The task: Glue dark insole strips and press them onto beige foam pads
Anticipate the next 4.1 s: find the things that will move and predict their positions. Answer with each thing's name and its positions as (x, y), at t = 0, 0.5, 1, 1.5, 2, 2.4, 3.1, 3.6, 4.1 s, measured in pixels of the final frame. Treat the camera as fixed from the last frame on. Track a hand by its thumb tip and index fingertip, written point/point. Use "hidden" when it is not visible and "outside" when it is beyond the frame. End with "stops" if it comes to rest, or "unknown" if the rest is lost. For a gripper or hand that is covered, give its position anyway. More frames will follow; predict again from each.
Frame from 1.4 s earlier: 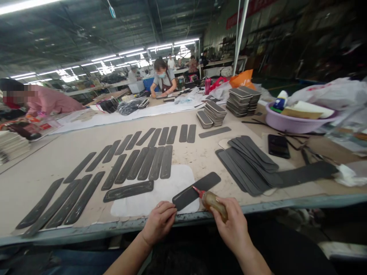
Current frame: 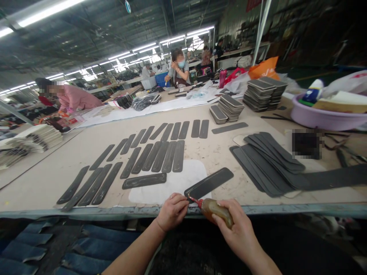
glue bottle with red nozzle: (214, 211) (241, 206) (219, 213) (243, 199) (241, 194) (254, 191) (252, 196) (248, 187) (252, 196)
right hand: (218, 214)/(219, 206) (242, 208)/(246, 200) (223, 216)/(222, 208) (243, 201)/(248, 194) (242, 196)/(247, 190) (255, 192)/(261, 188) (253, 198)/(258, 192) (250, 188)/(255, 183) (253, 199)/(258, 193)

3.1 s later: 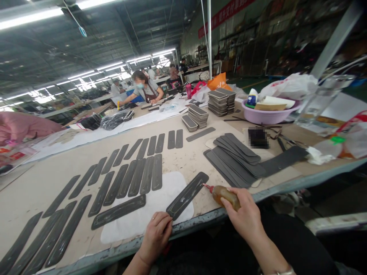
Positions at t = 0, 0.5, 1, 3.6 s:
glue bottle with red nozzle: (224, 197) (221, 188) (225, 197) (257, 198)
dark insole strip: (188, 196) (187, 196) (187, 196) (104, 237)
left hand: (170, 222)/(174, 221) (170, 222)/(174, 221) (170, 222)/(174, 221) (193, 211)/(198, 206)
right hand: (225, 199)/(228, 192) (222, 189)/(225, 183) (225, 199)/(228, 192) (272, 197)/(263, 196)

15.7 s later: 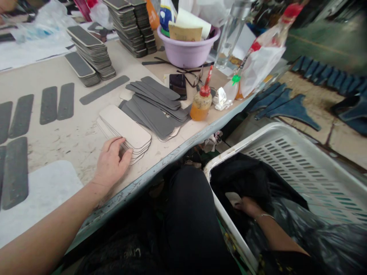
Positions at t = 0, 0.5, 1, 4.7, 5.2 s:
stack of beige foam pads: (125, 131) (134, 130) stops
left hand: (132, 150)/(126, 139) (125, 151)/(122, 141) (97, 179)/(102, 172) outside outside

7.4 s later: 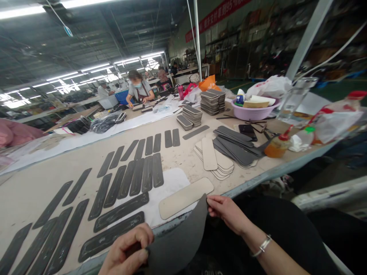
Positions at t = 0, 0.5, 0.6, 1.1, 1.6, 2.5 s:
dark insole strip: (179, 241) (184, 198) (185, 197) stops
left hand: (145, 248)/(142, 256) (158, 204)/(155, 210) (159, 203)/(157, 209) (160, 206)/(160, 211) (160, 206)/(161, 211) (159, 206)/(158, 204)
right hand: (207, 200)/(204, 205) (210, 184)/(213, 183) stops

